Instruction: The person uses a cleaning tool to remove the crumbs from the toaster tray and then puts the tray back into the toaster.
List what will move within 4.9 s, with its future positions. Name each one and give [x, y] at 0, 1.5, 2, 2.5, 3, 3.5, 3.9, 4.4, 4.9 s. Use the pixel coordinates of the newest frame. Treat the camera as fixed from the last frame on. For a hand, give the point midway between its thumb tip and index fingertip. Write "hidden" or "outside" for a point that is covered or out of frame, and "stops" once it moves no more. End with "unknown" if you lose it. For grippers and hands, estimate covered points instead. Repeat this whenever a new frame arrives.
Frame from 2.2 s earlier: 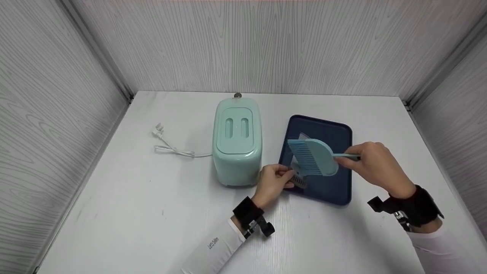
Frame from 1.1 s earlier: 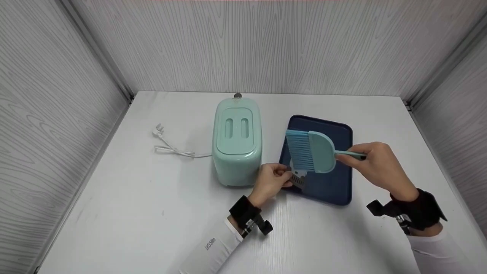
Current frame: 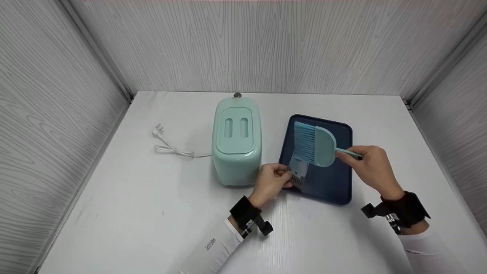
teal hand brush: [321, 145] [312, 164] [314, 160] [319, 154] [325, 147] [320, 164] [317, 169] [320, 164] [322, 156]
metal crumb tray: [300, 164] [303, 142] [303, 140] [297, 164] [299, 160] [302, 143] [301, 148] [302, 143] [298, 162]
right hand: [337, 155] [330, 169] [331, 164] [335, 159] [342, 154] [338, 168] [334, 174] [336, 170] [337, 161]

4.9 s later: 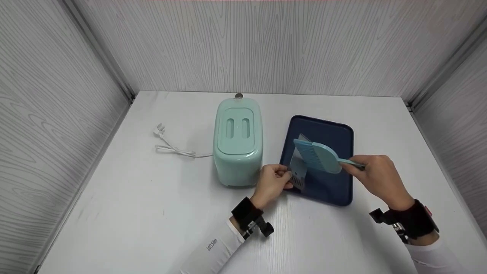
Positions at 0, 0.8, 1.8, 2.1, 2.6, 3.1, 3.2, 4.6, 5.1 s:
teal hand brush: [323, 158] [333, 151] [323, 165] [323, 162] [324, 155] [332, 149] [332, 150] [316, 164] [320, 157]
metal crumb tray: [299, 163] [301, 161] [298, 164] [299, 164] [301, 163] [302, 162] [302, 162] [308, 145] [301, 173]
right hand: [339, 163] [351, 159] [340, 172] [340, 169] [339, 161] [346, 158] [347, 158] [333, 169] [336, 163]

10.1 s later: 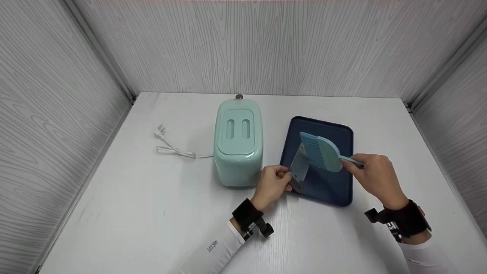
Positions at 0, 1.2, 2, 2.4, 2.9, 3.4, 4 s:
teal hand brush: [326, 154] [337, 147] [327, 151] [327, 149] [331, 145] [338, 144] [331, 146]
right hand: [340, 162] [351, 155] [344, 160] [342, 158] [345, 155] [350, 153] [345, 155]

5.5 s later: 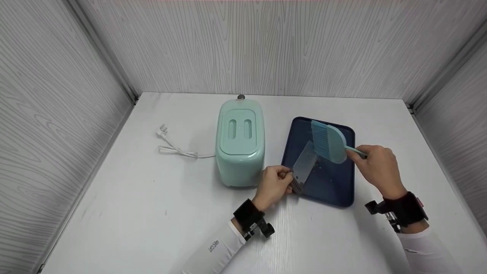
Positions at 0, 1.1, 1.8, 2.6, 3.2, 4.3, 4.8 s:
teal hand brush: [333, 143] [335, 148] [326, 155] [330, 150] [336, 147] [328, 163] [319, 168]
metal crumb tray: [305, 164] [304, 163] [301, 166] [305, 165] [305, 164] [298, 172] [295, 185]
right hand: [348, 153] [350, 158] [340, 164] [345, 159] [349, 156] [344, 166] [343, 169]

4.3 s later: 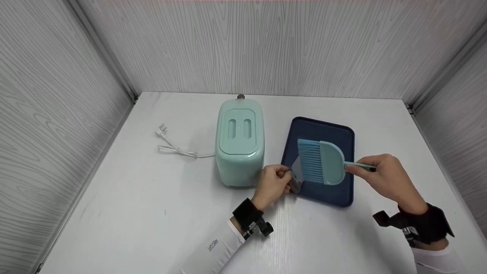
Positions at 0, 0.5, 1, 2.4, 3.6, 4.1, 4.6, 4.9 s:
teal hand brush: [327, 163] [319, 168] [317, 161] [334, 143] [330, 131] [329, 138] [331, 144] [334, 145]
metal crumb tray: [298, 172] [295, 185] [295, 182] [304, 164] stops
right hand: [344, 166] [342, 169] [341, 160] [347, 147] [344, 140] [345, 147] [346, 152] [346, 151]

